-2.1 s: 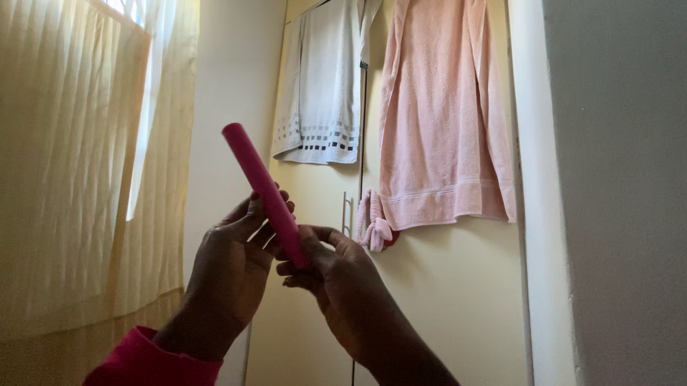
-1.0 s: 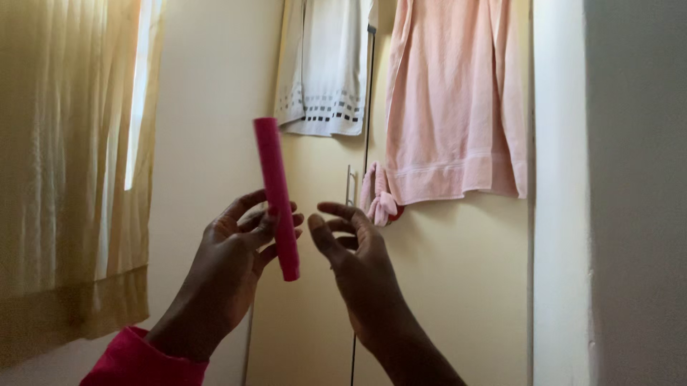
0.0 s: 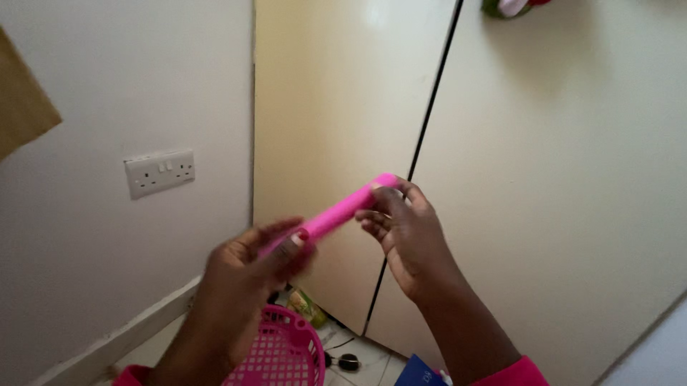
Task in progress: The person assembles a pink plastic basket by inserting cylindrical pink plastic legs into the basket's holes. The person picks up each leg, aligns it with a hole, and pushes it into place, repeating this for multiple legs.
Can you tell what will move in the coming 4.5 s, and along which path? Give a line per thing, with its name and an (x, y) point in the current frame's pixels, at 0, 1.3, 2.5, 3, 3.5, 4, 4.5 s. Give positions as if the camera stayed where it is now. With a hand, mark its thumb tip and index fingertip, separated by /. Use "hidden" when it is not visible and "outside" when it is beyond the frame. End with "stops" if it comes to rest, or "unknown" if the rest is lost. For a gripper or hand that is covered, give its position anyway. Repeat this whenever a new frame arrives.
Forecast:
pink plastic tube leg: (327, 219) (341, 190) (315, 269) (315, 312) stops
left hand: (293, 241)/(297, 231) (283, 190)/(281, 180) (301, 304)/(299, 293) (308, 336)/(306, 327) (308, 338)/(305, 329) (300, 338)/(291, 323) (308, 348)/(301, 337)
right hand: (379, 187)/(378, 184) (393, 210)/(405, 194) (313, 256)/(327, 238) (310, 306)/(313, 288) (308, 304)/(311, 289) (308, 302)/(313, 289) (302, 307)/(312, 294)

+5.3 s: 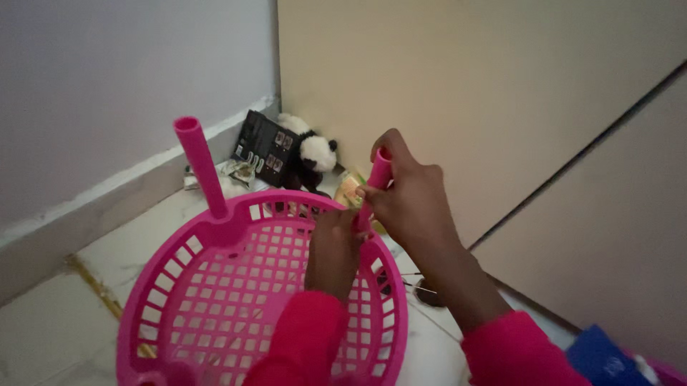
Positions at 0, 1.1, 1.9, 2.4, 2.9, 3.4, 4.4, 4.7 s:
pink plastic tube leg: (375, 188) outside hidden hidden hidden hidden hidden hidden
round pink plastic basket: (263, 300) (229, 133) hidden hidden hidden hidden hidden hidden
left hand: (365, 234)/(358, 214) (30, 165)/outside unknown
right hand: (360, 190)/(378, 156) (567, 205)/(577, 140) unknown

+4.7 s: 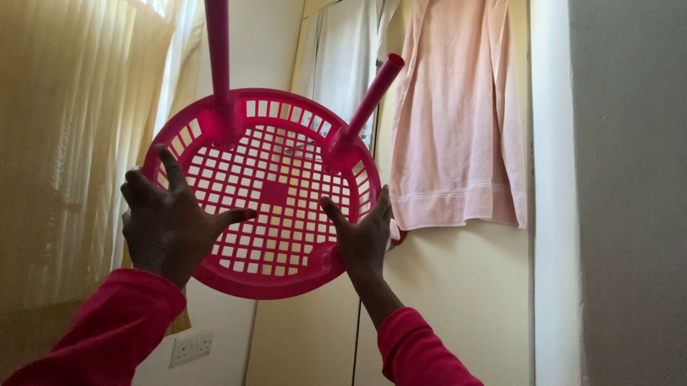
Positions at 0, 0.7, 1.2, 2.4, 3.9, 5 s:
pink plastic tube leg: (371, 98) (371, 107) (390, 144) outside outside outside
round pink plastic basket: (269, 194) (279, 213) (288, 233) outside outside outside
left hand: (252, 215)/(155, 148) (222, 244)/(183, 180) (224, 256)/(206, 195) outside outside outside
right hand: (321, 203)/(389, 190) (349, 241)/(395, 203) (353, 265)/(398, 229) outside outside outside

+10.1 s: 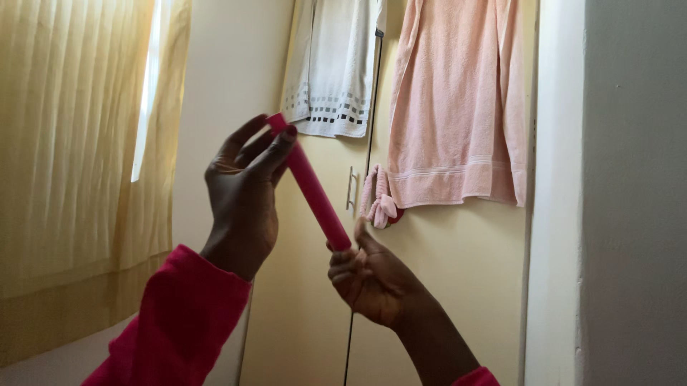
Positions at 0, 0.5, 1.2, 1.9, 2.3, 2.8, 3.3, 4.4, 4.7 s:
pink plastic tube leg: (308, 182) (328, 181) (296, 241) outside outside outside outside outside outside
left hand: (286, 138)/(272, 117) (269, 168)/(268, 158) (250, 284)/(249, 268) outside outside outside outside outside outside
right hand: (360, 222)/(338, 244) (394, 189)/(389, 192) (274, 253)/(284, 238) outside outside outside outside outside outside

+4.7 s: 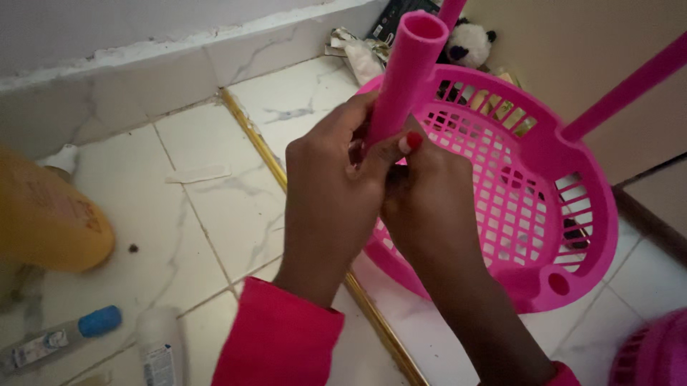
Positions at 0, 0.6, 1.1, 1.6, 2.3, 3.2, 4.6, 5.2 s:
pink plastic tube leg: (633, 86) (633, 86) (633, 86) outside hidden hidden hidden hidden
pink plastic tube leg: (396, 99) (414, 82) (381, 122) (420, 108) hidden hidden hidden hidden
round pink plastic basket: (485, 191) (485, 191) (485, 191) (502, 177) hidden hidden hidden hidden
left hand: (412, 131)/(395, 96) (416, 125)/(400, 82) (376, 186)/(361, 138) (392, 190)/(376, 146) unknown
right hand: (375, 158)/(375, 143) (386, 151)/(397, 118) (392, 243)/(412, 185) (483, 320)/(471, 286) unknown

